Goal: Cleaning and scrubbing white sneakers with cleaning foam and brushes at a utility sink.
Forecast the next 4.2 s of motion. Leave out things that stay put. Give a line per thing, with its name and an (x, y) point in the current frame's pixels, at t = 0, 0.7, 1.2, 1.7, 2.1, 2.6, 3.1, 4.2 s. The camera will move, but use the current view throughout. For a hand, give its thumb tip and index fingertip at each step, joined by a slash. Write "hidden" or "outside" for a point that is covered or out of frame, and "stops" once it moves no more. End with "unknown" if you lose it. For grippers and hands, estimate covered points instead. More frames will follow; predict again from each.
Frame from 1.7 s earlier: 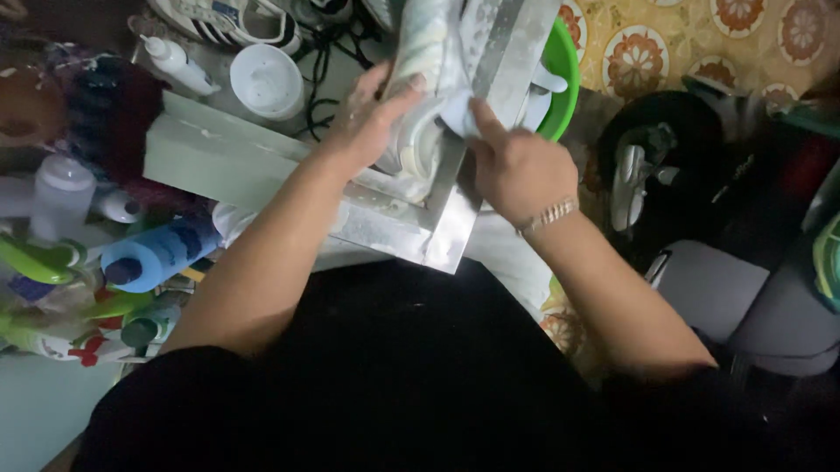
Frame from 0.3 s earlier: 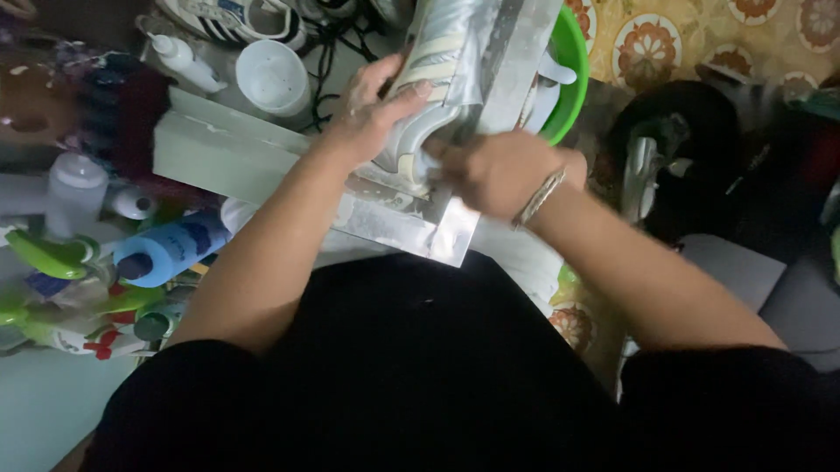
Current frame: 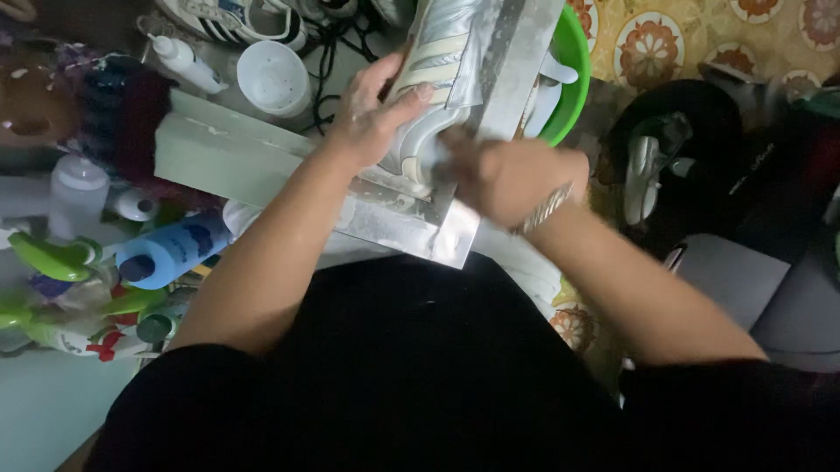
silver-white sneaker with cream stripes: (437, 81) (448, 82) (428, 62) outside (33, 13) (60, 41) outside outside
pale blue scrub brush: (449, 157) (444, 182) (467, 169) (379, 60) (354, 72) (380, 100) stops
small white squeeze bottle with nozzle: (184, 63) (184, 63) (184, 63) hidden hidden hidden outside outside
left hand: (429, 93)/(433, 64) (438, 92)/(432, 52) (411, 83)/(408, 52) outside (160, 30)/(200, 43) (163, 71)/(227, 118) outside outside
right hand: (445, 174)/(441, 138) (445, 200)/(450, 172) (474, 197)/(476, 152) (389, 81)/(389, 42) (335, 71)/(337, 46) (184, 71)/(164, 27) outside outside

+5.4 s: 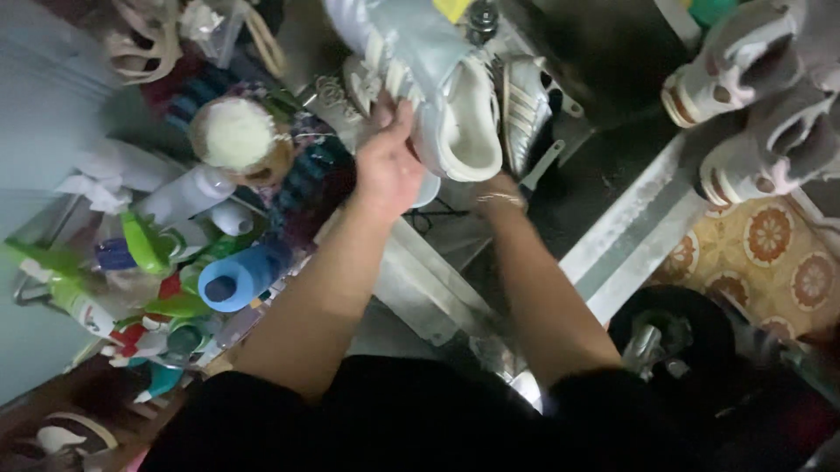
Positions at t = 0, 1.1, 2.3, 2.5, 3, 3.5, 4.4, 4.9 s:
silver-white sneaker with cream stripes: (423, 72) (428, 62) (414, 27) (439, 95) (526, 328) (509, 381) (522, 360) (516, 353)
pale blue scrub brush: hidden (452, 207) (301, 152) (584, 219) (578, 372) (567, 371) (550, 371) (555, 360)
left hand: (403, 112)/(404, 78) (392, 97)/(418, 67) (411, 104)/(425, 85) (432, 137)/(422, 85) (531, 365)/(564, 295) (502, 378)/(534, 358) (511, 396)/(555, 294) (507, 394)/(548, 288)
right hand: (480, 190)/(490, 189) (474, 224)/(470, 188) (385, 174)/(368, 116) (578, 260)/(591, 194) (572, 383)/(576, 348) (548, 378)/(551, 341) (529, 388)/(540, 335) (524, 363)/(526, 318)

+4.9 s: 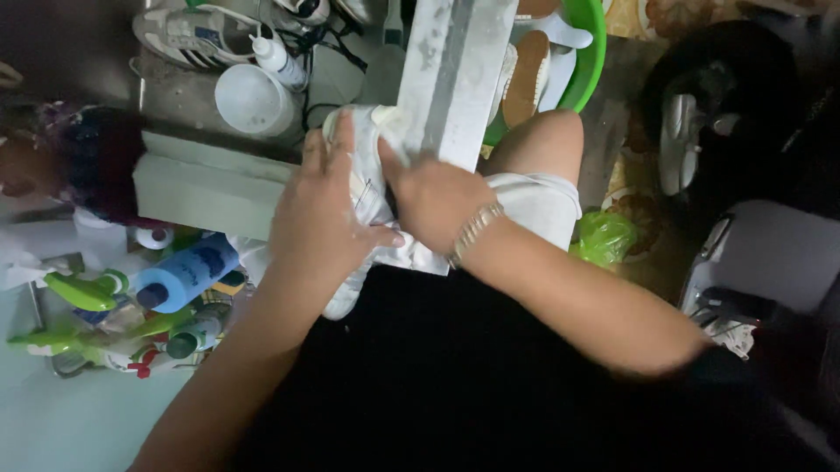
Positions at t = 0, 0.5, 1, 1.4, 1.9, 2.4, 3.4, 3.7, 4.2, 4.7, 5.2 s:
silver-white sneaker with cream stripes: (365, 197) (363, 197) (368, 197) (370, 192) (374, 190) (370, 206) (357, 205) (339, 208) (307, 201) (348, 159) (336, 156)
pale blue scrub brush: (400, 178) (399, 165) (410, 186) (404, 178) (406, 154) (414, 166) (415, 148) (475, 145) (444, 143) (489, 170) (465, 151)
left hand: (395, 242)/(342, 109) (398, 240)/(345, 108) (399, 241)/(348, 106) (394, 241)/(351, 108) (395, 245)/(358, 114) (396, 247)/(353, 107) (383, 248)/(347, 111) (361, 254)/(350, 125) (391, 228)/(402, 188) (427, 243)/(423, 211) (419, 225)/(413, 203)
right hand: (410, 204)/(389, 159) (429, 204)/(402, 147) (430, 222)/(403, 161) (425, 204)/(405, 157) (416, 208)/(404, 171) (426, 198)/(409, 154) (432, 196)/(420, 146) (484, 198)/(475, 176) (454, 176)/(449, 146) (499, 187)/(499, 149) (453, 152)/(488, 149)

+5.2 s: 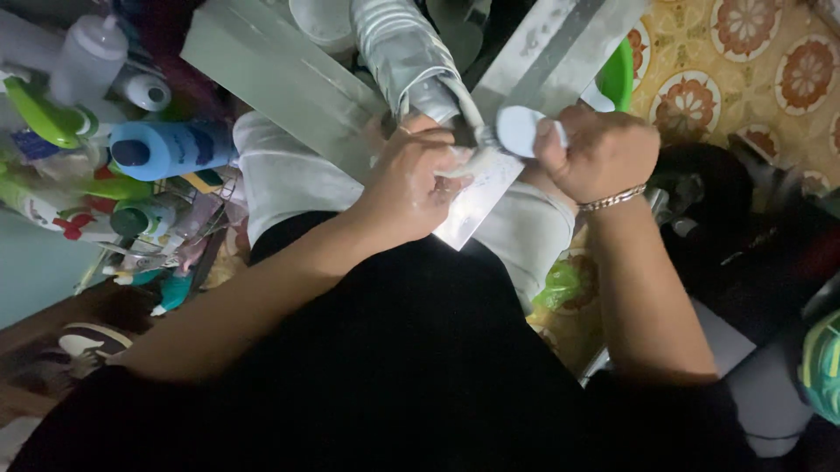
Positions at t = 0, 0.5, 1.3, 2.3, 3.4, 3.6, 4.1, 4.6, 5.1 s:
silver-white sneaker with cream stripes: (417, 81) (418, 72) (411, 72) (410, 72) (427, 102) (419, 112) (432, 110) stops
pale blue scrub brush: (532, 134) (512, 145) (469, 174) (501, 149) (457, 142) (484, 106) (466, 131) (443, 170) (425, 179)
left hand: (463, 182)/(466, 160) (452, 177)/(452, 163) (448, 179)/(448, 166) (440, 175)/(439, 167) (436, 194)/(431, 168) (435, 190)/(430, 169) (433, 196)/(426, 156) (436, 195)/(429, 154) (435, 196)/(430, 143)
right hand: (526, 128)/(548, 143) (513, 148)/(531, 135) (487, 141)/(517, 142) (497, 137)/(523, 125) (475, 117)/(498, 133) (473, 113)/(502, 128) (468, 126)/(484, 129) (459, 143)/(477, 132) (454, 134)/(477, 135)

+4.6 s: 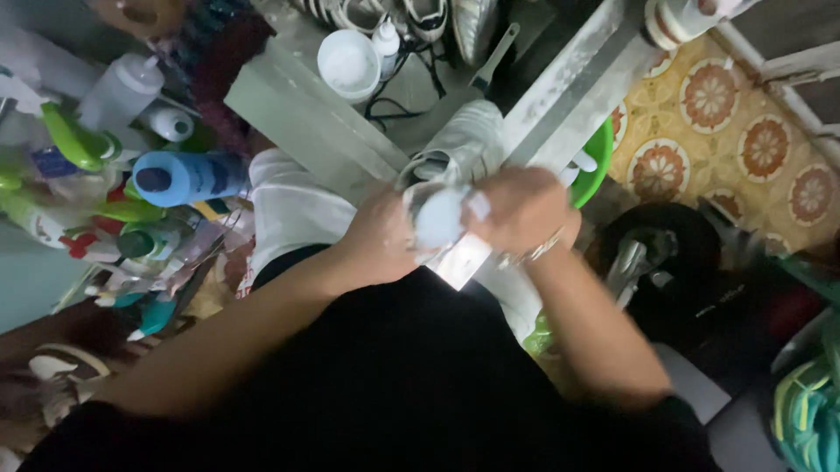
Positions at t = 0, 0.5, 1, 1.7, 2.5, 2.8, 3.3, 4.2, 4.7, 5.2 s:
silver-white sneaker with cream stripes: (453, 164) (448, 161) (445, 160) (453, 166) (449, 164) (449, 156) (446, 158) (309, 116) (312, 109) (383, 111)
pale blue scrub brush: (453, 214) (439, 221) (464, 184) (458, 205) (432, 237) (439, 235) (440, 227) (407, 60) (434, 70) (469, 83)
left hand: (448, 236)/(444, 200) (445, 237)/(444, 189) (446, 236)/(448, 197) (444, 243)/(442, 209) (449, 247)/(447, 193) (452, 248)/(448, 185) (445, 247)/(445, 193) (343, 231)/(319, 183) (338, 203)/(245, 149) (393, 185)/(326, 121)
right hand: (470, 192)/(485, 182) (469, 184)/(486, 185) (480, 168)/(506, 183) (468, 198)/(481, 183) (459, 204)/(475, 200) (461, 211)/(475, 199) (468, 203)/(493, 206) (432, 98)/(421, 52) (392, 78)/(389, 57) (433, 146)/(444, 131)

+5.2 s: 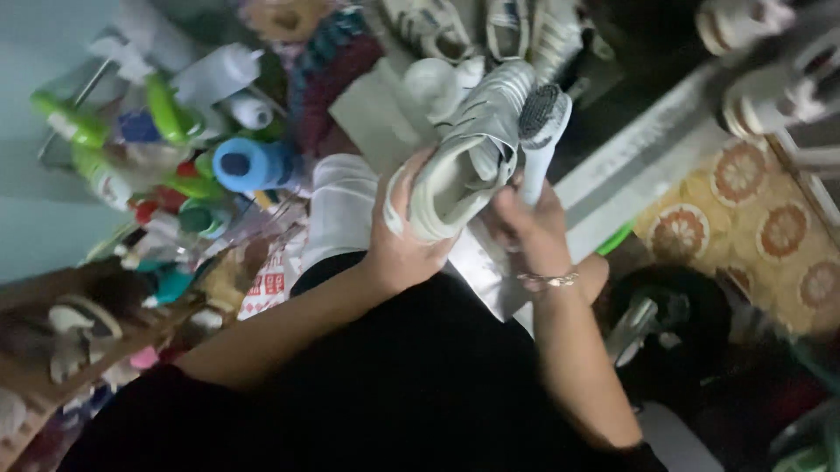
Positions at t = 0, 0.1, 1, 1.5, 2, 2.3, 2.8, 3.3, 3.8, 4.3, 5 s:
silver-white sneaker with cream stripes: (472, 151) (511, 160) (506, 236) (512, 223) (516, 220) (513, 219) (515, 219) (517, 218) (520, 220) (528, 215) (599, 76)
pale blue scrub brush: (542, 138) (577, 152) (610, 160) (565, 253) (530, 268) (546, 266) (537, 272) (526, 275) (606, 234) (667, 196) (620, 185)
left hand: (461, 216)/(424, 151) (491, 242)/(466, 166) (498, 251)/(507, 232) (511, 263)/(512, 252) (514, 257)/(502, 245) (511, 249)/(497, 242) (511, 254)/(501, 244) (515, 256)/(504, 249) (514, 258)/(502, 247) (520, 243)/(515, 228) (580, 80)/(593, 65)
right hand: (499, 186)/(508, 174) (505, 199)/(521, 176) (588, 218)/(594, 194) (559, 283)/(582, 249) (544, 289)/(556, 264) (546, 285)/(561, 262) (548, 290)/(558, 266) (547, 297)/(548, 282) (599, 263)/(612, 252) (644, 227)/(677, 201) (587, 208)/(634, 188)

